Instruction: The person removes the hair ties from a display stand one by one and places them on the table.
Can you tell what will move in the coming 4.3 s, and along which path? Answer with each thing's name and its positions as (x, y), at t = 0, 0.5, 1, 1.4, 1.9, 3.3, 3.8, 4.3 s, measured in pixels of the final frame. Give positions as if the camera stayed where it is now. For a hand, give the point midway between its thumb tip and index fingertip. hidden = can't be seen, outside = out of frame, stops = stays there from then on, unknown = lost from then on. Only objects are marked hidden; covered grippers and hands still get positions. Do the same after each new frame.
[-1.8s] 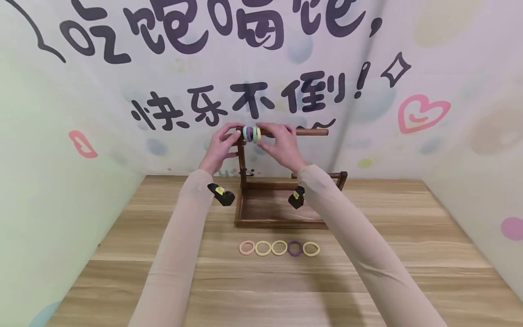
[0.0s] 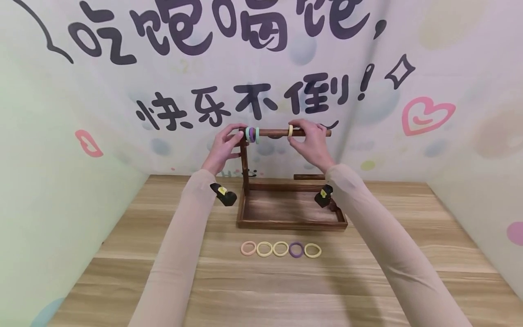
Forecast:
pale yellow hair tie: (290, 132) (307, 132) (324, 131) (334, 134) (340, 141) (348, 172) (350, 181) (346, 197)
right hand: (288, 130) (305, 131) (323, 131) (332, 133) (339, 141) (347, 172) (349, 182) (345, 198)

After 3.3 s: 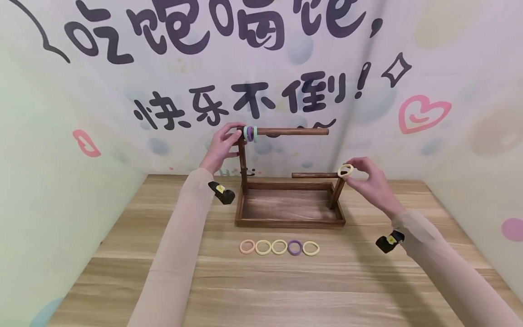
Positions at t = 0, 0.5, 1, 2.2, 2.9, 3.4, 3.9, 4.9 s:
pale yellow hair tie: (346, 170) (347, 179) (344, 195) (333, 223) (327, 236) (327, 243) stops
right hand: (344, 171) (347, 180) (343, 196) (331, 223) (327, 237) (327, 243) (325, 245) (328, 232)

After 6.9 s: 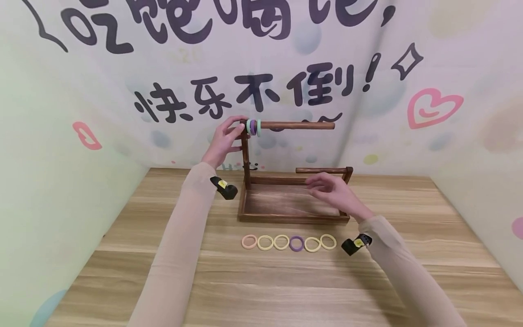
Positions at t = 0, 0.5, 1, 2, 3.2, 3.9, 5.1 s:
mint green hair tie: (259, 127) (259, 127) (259, 127) (259, 127) (259, 127) (260, 125) (293, 124)
right hand: (307, 188) (296, 176) (289, 158) (266, 125) (256, 127) (258, 124) (290, 122)

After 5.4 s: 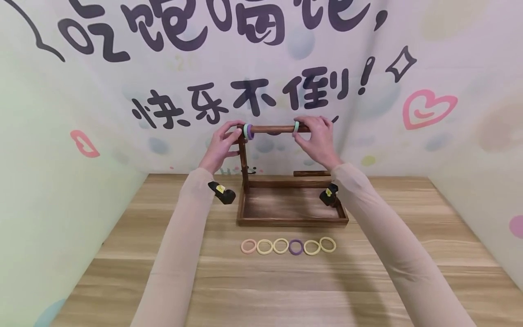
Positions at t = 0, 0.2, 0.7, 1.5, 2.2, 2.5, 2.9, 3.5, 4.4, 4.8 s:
mint green hair tie: (296, 128) (302, 128) (315, 127) (335, 130) (343, 138) (344, 145) (352, 155) (356, 168) (355, 193) (354, 206)
right hand: (293, 126) (300, 126) (312, 125) (334, 128) (344, 137) (345, 144) (352, 155) (357, 167) (356, 192) (355, 205)

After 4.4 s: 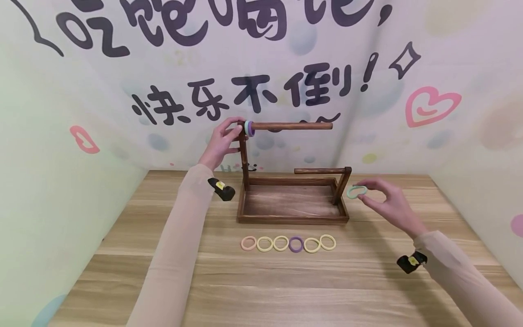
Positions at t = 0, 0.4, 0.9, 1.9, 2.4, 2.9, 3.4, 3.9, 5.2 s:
mint green hair tie: (356, 192) (355, 204) (351, 222) (344, 237) stops
right hand: (357, 191) (356, 204) (352, 220) (344, 235) (346, 232) (345, 215) (331, 205) (317, 193) (286, 156)

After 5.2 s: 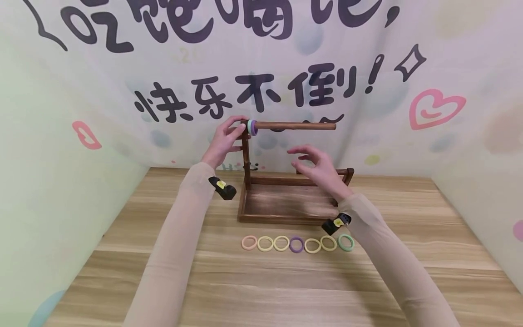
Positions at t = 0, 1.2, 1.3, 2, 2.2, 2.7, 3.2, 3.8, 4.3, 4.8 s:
purple hair tie: (254, 127) (254, 127) (254, 127) (254, 127) (254, 126) (255, 125) (261, 122) (273, 122) (283, 122) (292, 122)
right hand: (289, 156) (257, 130) (254, 128) (254, 126) (252, 126) (252, 125) (258, 122) (272, 121) (281, 123) (290, 122)

